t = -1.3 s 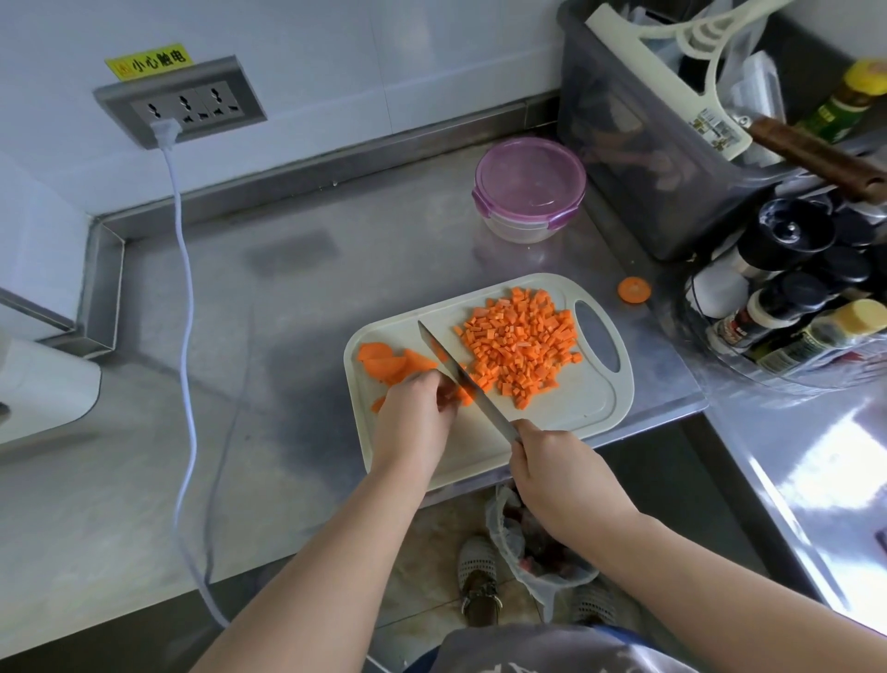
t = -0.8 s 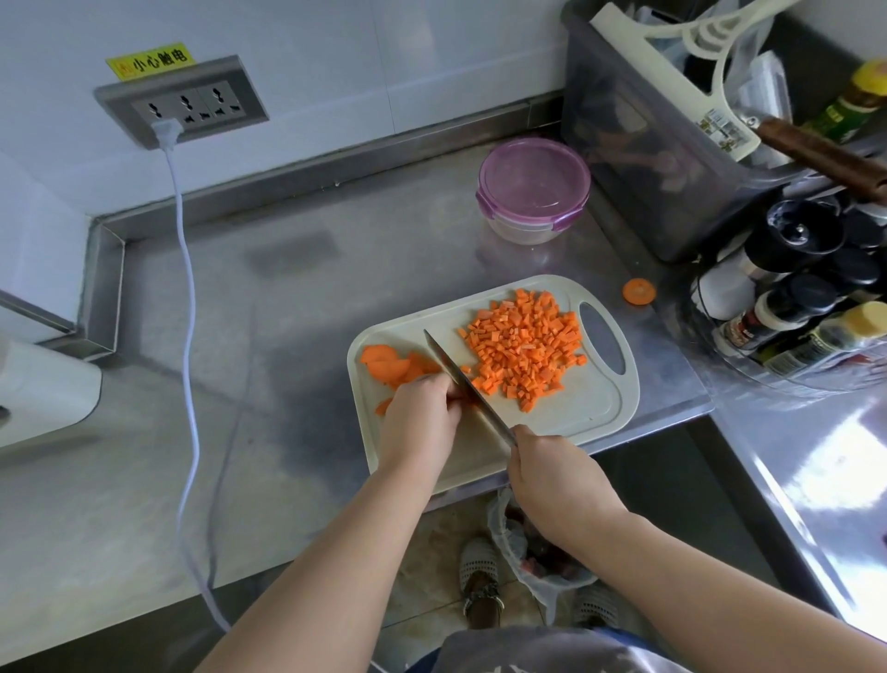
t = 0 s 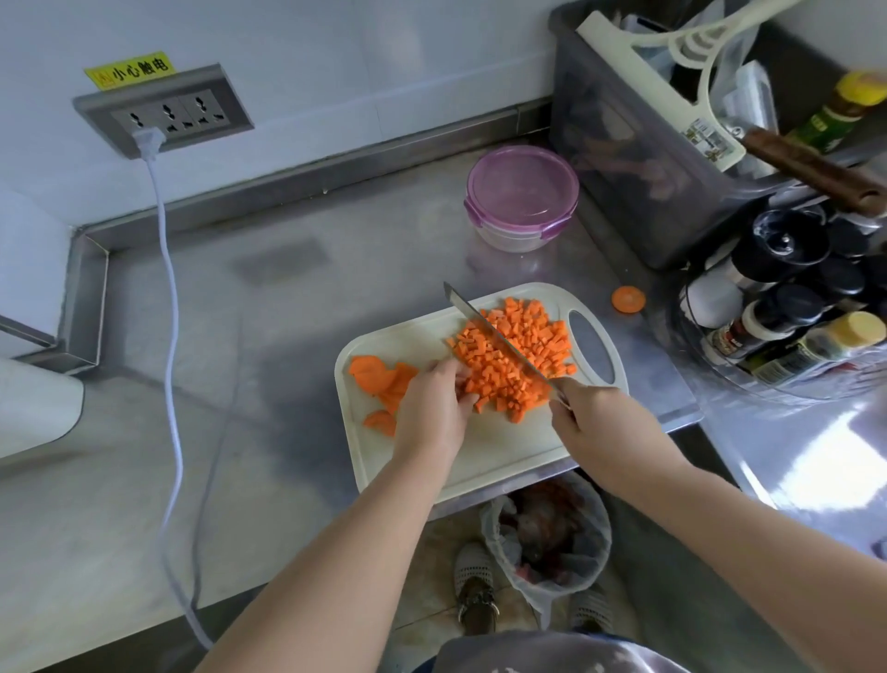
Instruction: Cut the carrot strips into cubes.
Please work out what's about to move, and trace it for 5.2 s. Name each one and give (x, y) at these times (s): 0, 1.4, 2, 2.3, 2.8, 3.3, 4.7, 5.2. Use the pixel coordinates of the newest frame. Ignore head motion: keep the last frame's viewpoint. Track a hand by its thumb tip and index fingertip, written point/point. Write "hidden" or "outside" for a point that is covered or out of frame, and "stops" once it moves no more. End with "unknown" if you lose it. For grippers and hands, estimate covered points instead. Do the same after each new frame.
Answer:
kitchen knife with black handle: (516, 354) (539, 324) (514, 323) (505, 321) (510, 325) (516, 327) (481, 388) (483, 402)
bunch of carrot slices / strips: (378, 376) (382, 375) (374, 375) (389, 377) (395, 373) (403, 383) (438, 406) (457, 407)
left hand: (472, 391)/(466, 373) (361, 365)/(380, 346) (367, 375)/(370, 369) (384, 363)/(393, 358) (389, 365)/(395, 355) (395, 385)/(412, 361) (453, 402)/(436, 395) (461, 406)/(450, 386)
right hand: (551, 391)/(550, 407) (559, 359)/(557, 340) (529, 359)/(531, 342) (520, 357)/(521, 342) (523, 360)/(525, 344) (529, 362)/(531, 345) (506, 425)/(511, 439) (499, 439)/(504, 447)

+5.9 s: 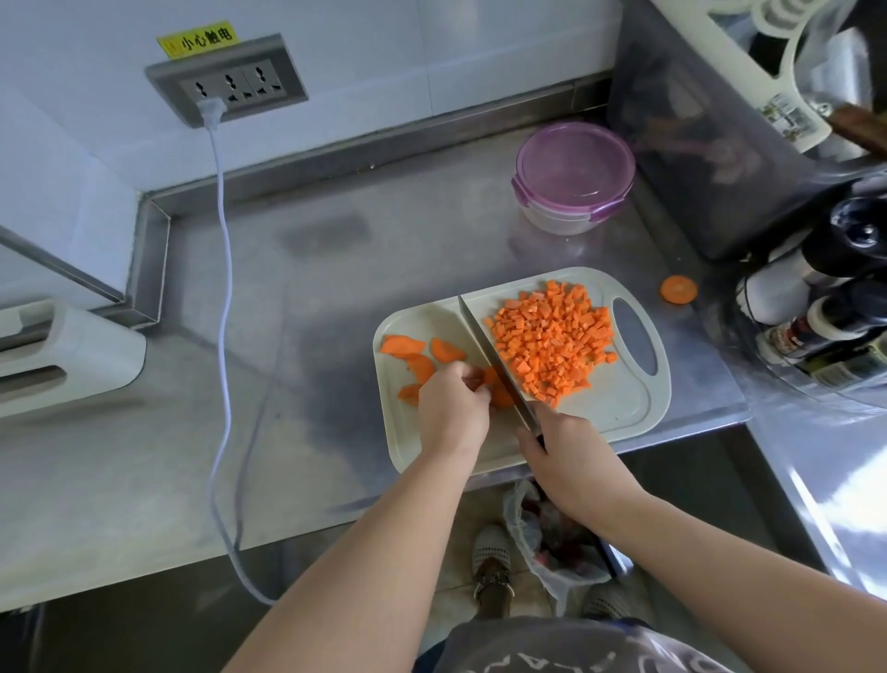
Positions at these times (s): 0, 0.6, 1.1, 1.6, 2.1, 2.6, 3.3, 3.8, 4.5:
kitchen knife with black handle: (509, 383) (506, 379) (517, 365) (500, 375) (502, 374) (510, 372) (494, 378) (494, 377) (506, 374)
right hand: (518, 420)/(523, 423) (522, 420)/(517, 418) (537, 402)/(537, 412) (530, 426)/(523, 408) (532, 434)/(525, 416) (539, 416)/(533, 414) (525, 433)/(520, 422) (530, 436)/(522, 421) (532, 421)/(531, 423)

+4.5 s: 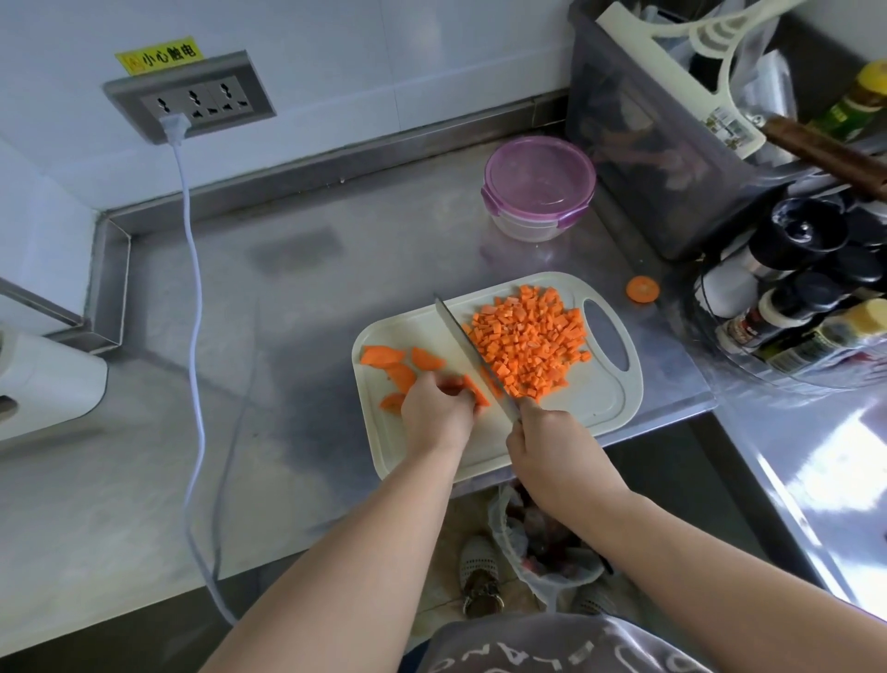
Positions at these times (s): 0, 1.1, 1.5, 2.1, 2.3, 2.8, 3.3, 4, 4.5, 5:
kitchen knife with black handle: (488, 377) (478, 386) (473, 385) (484, 384) (459, 440) (478, 466) (502, 469) (566, 351) (537, 365) (512, 376)
bunch of carrot slices / strips: (475, 391) (473, 395) (479, 392) (489, 386) (459, 442) (451, 462) (455, 451) (466, 444) stops
left hand: (472, 389)/(469, 379) (471, 389)/(476, 382) (464, 385)/(463, 382) (381, 359)/(387, 346) (368, 317)/(366, 296) (467, 450)/(474, 418) (462, 437)/(470, 402) (473, 390)/(482, 375) (486, 397)/(476, 378) (480, 376)/(467, 380)
right hand: (516, 421)/(515, 424) (507, 427)/(506, 428) (509, 432)/(501, 422) (527, 413)/(514, 390) (542, 482)/(513, 429) (536, 480)/(499, 446) (585, 491)/(549, 455) (592, 394)/(579, 368) (561, 401)/(550, 388) (542, 408)/(544, 423)

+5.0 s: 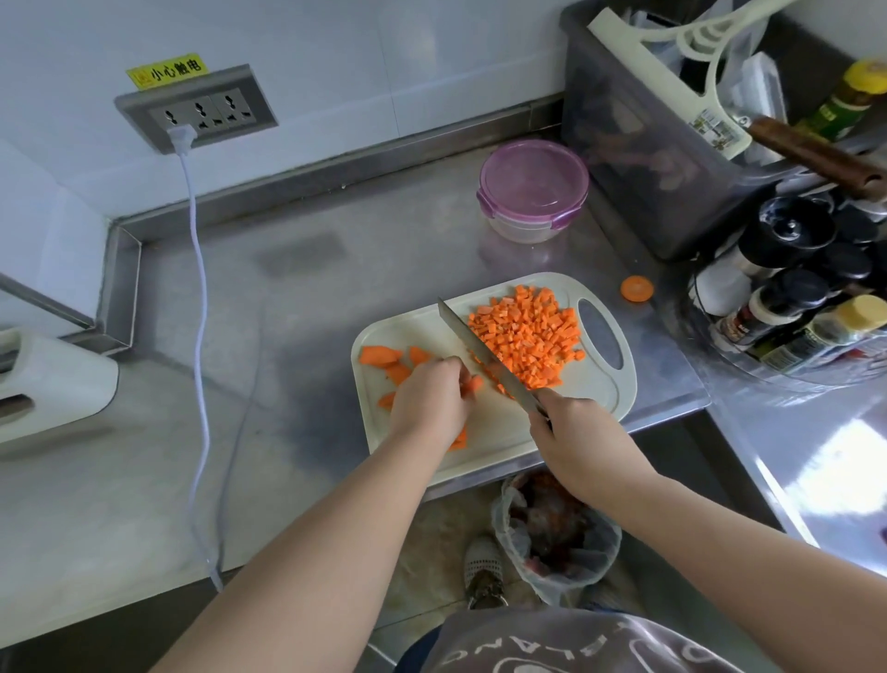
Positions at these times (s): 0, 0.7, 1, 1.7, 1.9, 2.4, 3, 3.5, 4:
kitchen knife with black handle: (504, 375) (487, 385) (489, 388) (487, 383) (484, 383) (493, 368) (483, 383) (482, 385) (537, 357)
left hand: (474, 375)/(462, 379) (463, 381)/(458, 381) (464, 383)/(458, 381) (464, 376)/(455, 376) (461, 378)/(453, 377) (467, 373)/(460, 373) (460, 374)/(452, 375) (459, 376)/(453, 379) (410, 325)/(419, 318)
right hand: (533, 405)/(535, 420) (527, 426)/(524, 425) (531, 430)/(521, 418) (519, 416)/(522, 423) (522, 423)/(518, 419) (524, 403)/(527, 418) (523, 424)/(516, 419) (518, 419)/(511, 418) (591, 405)/(576, 367)

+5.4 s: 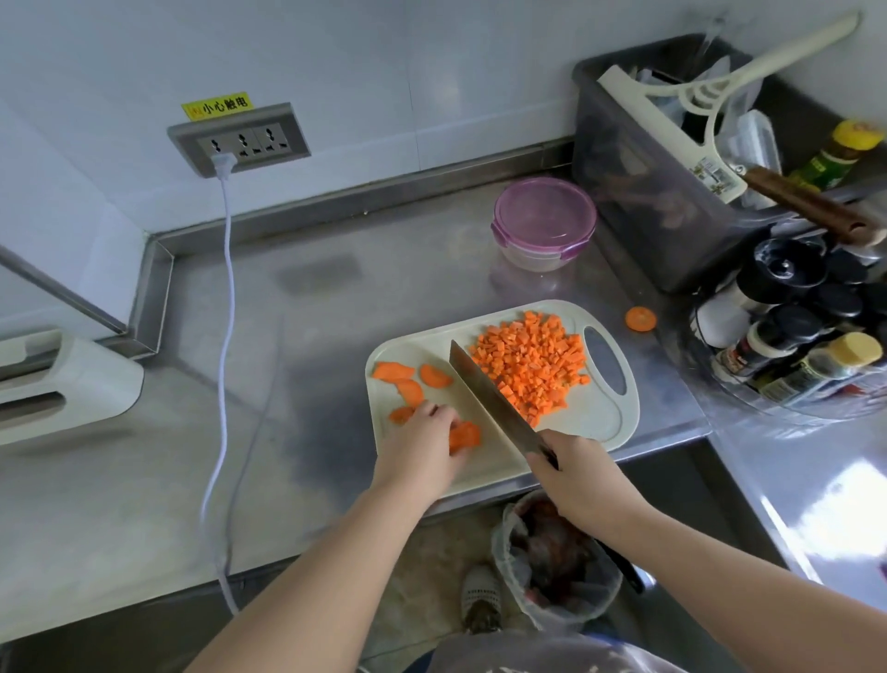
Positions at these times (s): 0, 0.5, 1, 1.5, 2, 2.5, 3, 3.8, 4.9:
kitchen knife with black handle: (507, 413) (498, 410) (496, 407) (498, 401) (497, 396) (484, 400) (500, 391) (488, 404) (482, 397)
bunch of carrot slices / strips: (462, 436) (470, 420) (471, 418) (476, 408) (475, 408) (468, 411) (467, 410) (466, 413) (469, 404)
left hand: (470, 437)/(460, 415) (472, 426)/(462, 398) (473, 419)/(464, 402) (473, 412)/(469, 397) (479, 409)/(470, 395) (478, 403)/(465, 396) (479, 411)/(471, 399) (467, 418)/(464, 399) (466, 405)/(467, 393)
right hand: (533, 448)/(550, 471) (515, 447)/(519, 456) (517, 443)/(522, 461) (524, 433)/(523, 445) (521, 426)/(522, 439) (515, 439)/(511, 440) (523, 424)/(522, 437) (518, 436)/(516, 446) (518, 443)/(512, 436)

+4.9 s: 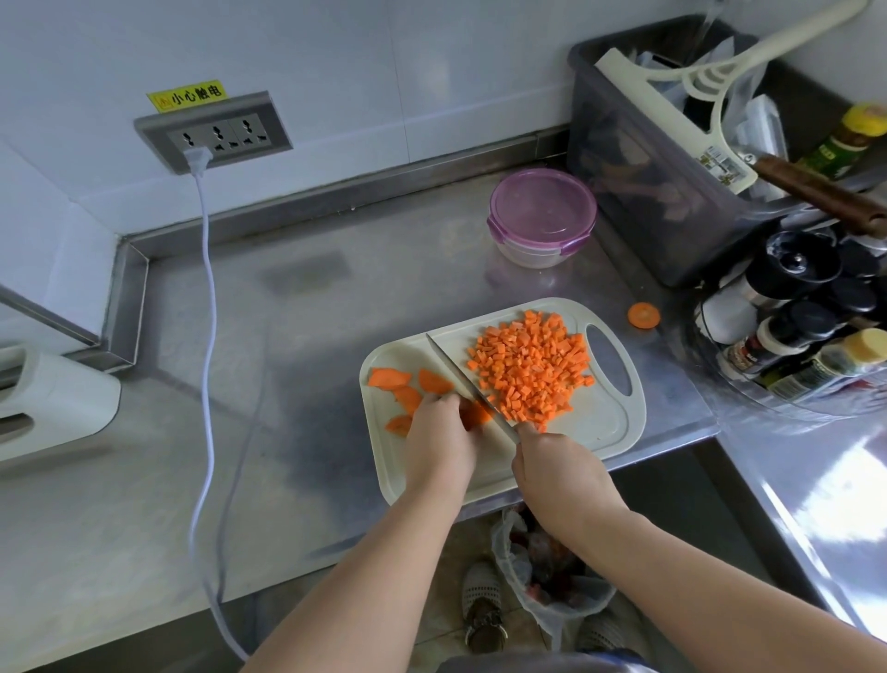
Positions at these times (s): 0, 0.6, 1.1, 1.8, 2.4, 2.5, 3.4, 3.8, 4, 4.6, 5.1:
kitchen knife with black handle: (484, 402) (505, 396) (491, 400) (496, 393) (484, 401) (483, 400) (491, 386) (538, 374) (541, 393) (561, 392) (517, 337)
left hand: (467, 411)/(467, 398) (477, 404)/(474, 397) (477, 406)/(467, 397) (478, 407)/(474, 406) (470, 405)/(464, 399) (469, 404)/(463, 399) (476, 403)/(471, 401) (428, 375)/(430, 365) (430, 344)/(466, 338) (480, 354)/(514, 345) (370, 377)/(385, 350)
right hand: (524, 450)/(517, 442) (534, 429)/(536, 443) (523, 437)/(520, 439) (523, 429)/(521, 436) (517, 446)/(514, 450) (515, 446)/(512, 450) (517, 422)/(521, 436) (573, 395)/(563, 367) (609, 445)/(595, 406) (615, 434)/(600, 408) (540, 368)/(533, 353)

